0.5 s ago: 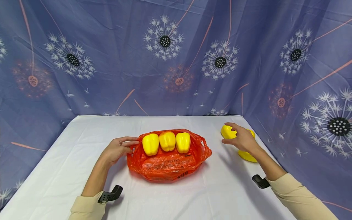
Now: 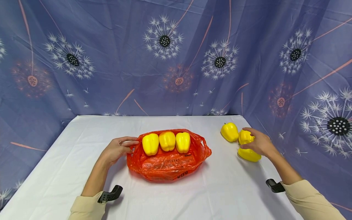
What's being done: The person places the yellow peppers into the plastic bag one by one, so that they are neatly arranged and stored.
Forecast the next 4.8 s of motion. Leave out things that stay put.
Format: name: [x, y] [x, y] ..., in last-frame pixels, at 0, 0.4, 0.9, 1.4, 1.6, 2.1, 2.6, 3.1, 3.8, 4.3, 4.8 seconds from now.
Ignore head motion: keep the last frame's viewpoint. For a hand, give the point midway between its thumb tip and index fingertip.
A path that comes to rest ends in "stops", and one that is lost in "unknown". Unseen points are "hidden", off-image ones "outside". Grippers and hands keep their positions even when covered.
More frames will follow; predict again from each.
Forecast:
yellow bell pepper: [249, 154] [249, 154] [249, 152] [248, 152] [248, 152] [247, 152] [238, 147] [226, 139] [207, 129] [190, 128] [174, 136]
right hand: [243, 138] [249, 145] [251, 148] [251, 149] [252, 149] [249, 149] [239, 145] [226, 137] [206, 126] [188, 125] [171, 134]

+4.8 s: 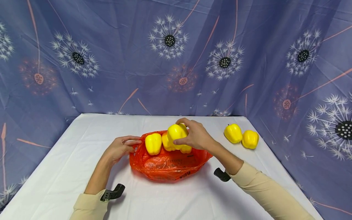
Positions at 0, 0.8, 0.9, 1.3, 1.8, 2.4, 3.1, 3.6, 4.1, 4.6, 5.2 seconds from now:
yellow bell pepper: [178, 136] [161, 159] [161, 159] [156, 161] stops
right hand: [175, 134] [158, 159] [157, 160] [153, 162] [152, 163] [153, 161] [153, 160] [157, 156] [178, 141] [199, 131] [216, 123]

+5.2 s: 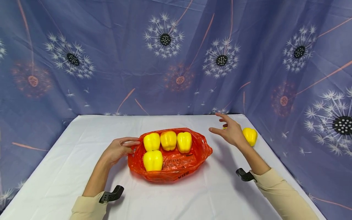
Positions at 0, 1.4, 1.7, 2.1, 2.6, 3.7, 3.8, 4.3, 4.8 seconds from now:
yellow bell pepper: [232, 131] [232, 131] [231, 131] [231, 131] [230, 132] [215, 127] [213, 125] [202, 120] [187, 128]
right hand: [214, 121] [233, 126] [232, 127] [232, 128] [231, 128] [214, 122] [213, 120] [202, 116] [185, 125]

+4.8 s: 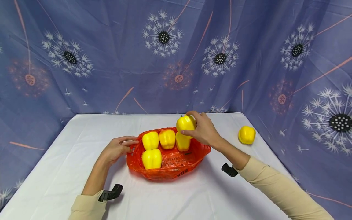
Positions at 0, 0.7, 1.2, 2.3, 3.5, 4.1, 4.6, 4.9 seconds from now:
yellow bell pepper: [186, 126] [176, 147] [171, 155] stops
right hand: [184, 124] [172, 144] [168, 154] [169, 155] [170, 152] [184, 135] [200, 129] [212, 125]

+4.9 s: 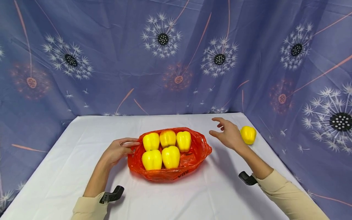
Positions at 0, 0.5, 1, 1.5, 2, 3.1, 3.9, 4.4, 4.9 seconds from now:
yellow bell pepper: [248, 135] [248, 135] [248, 135] [247, 135] [247, 135] [245, 135] [226, 127] [207, 124] [190, 132]
right hand: [213, 126] [234, 125] [247, 128] [249, 131] [250, 130] [248, 132] [228, 124] [208, 122] [190, 130]

